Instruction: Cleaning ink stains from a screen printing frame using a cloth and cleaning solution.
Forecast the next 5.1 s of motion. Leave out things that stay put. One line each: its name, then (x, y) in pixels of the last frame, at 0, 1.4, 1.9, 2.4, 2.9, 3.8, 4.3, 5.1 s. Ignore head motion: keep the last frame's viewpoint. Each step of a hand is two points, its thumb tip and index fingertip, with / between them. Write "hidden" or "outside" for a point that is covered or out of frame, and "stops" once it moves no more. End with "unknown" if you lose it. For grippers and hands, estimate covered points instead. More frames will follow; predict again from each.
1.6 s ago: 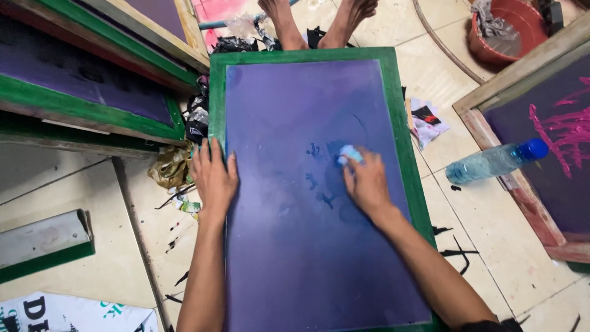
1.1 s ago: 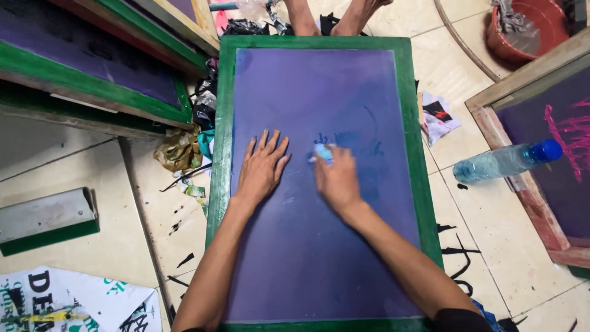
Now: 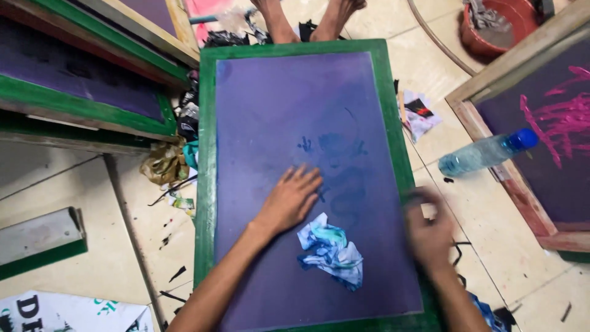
blue-stained white cloth: (331, 251) (331, 251) (331, 251) (331, 251) (331, 251) (331, 251) (331, 251) (375, 211)
clear plastic bottle with blue cap: (485, 153) (482, 152) (448, 136) (410, 122) (434, 128) (479, 152) stops
left hand: (317, 196)/(323, 179) (333, 212)/(344, 188) (329, 227)/(342, 211) (274, 155)/(269, 134) (276, 157)/(273, 138) (279, 162)/(277, 140) stops
right hand: (415, 205)/(413, 193) (460, 160)/(495, 160) (456, 151)/(456, 112) (410, 143)/(376, 122) (439, 136)/(417, 116) (449, 159)/(485, 155) (374, 268)/(360, 234) (381, 204)/(393, 198)

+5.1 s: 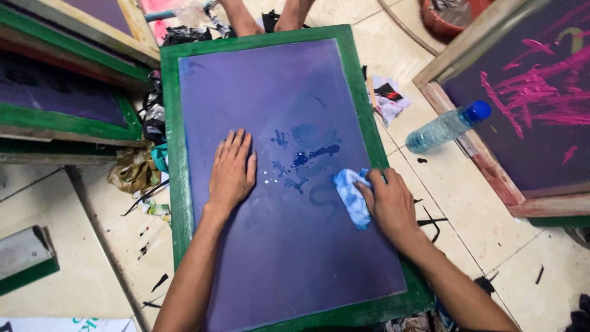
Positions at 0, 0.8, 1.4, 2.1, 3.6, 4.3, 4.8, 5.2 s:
blue-stained white cloth: (354, 196) (340, 204) (345, 204) (328, 172) (305, 176) (304, 150) (296, 166) (328, 158)
left hand: (254, 156)/(250, 135) (265, 162)/(251, 137) (263, 162)/(251, 136) (264, 163)/(253, 139) (258, 161)/(251, 138) stops
right hand: (358, 187)/(369, 180) (335, 224)/(336, 203) (347, 219)/(341, 189) (316, 179)/(314, 165) (289, 192)/(276, 172) (288, 160)/(281, 147) (271, 178)/(263, 154) (303, 164)/(304, 142)

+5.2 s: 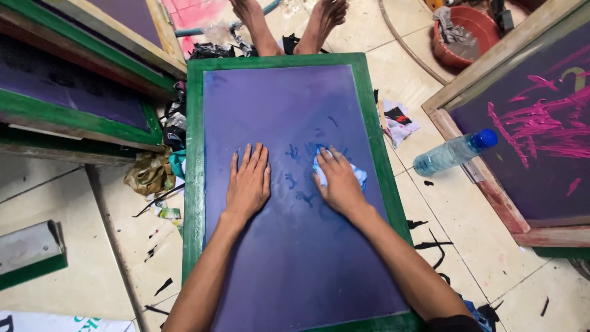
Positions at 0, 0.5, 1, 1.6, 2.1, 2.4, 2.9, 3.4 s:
blue-stained white cloth: (338, 172) (311, 195) (312, 236) (326, 258) (337, 193) (329, 176) (304, 166) (309, 145)
right hand: (314, 176)/(316, 155) (287, 203)/(282, 187) (289, 256)/(279, 235) (310, 277)/(296, 257) (320, 206)/(312, 183) (307, 189)/(301, 165) (279, 178)/(274, 164) (287, 155)/(284, 137)

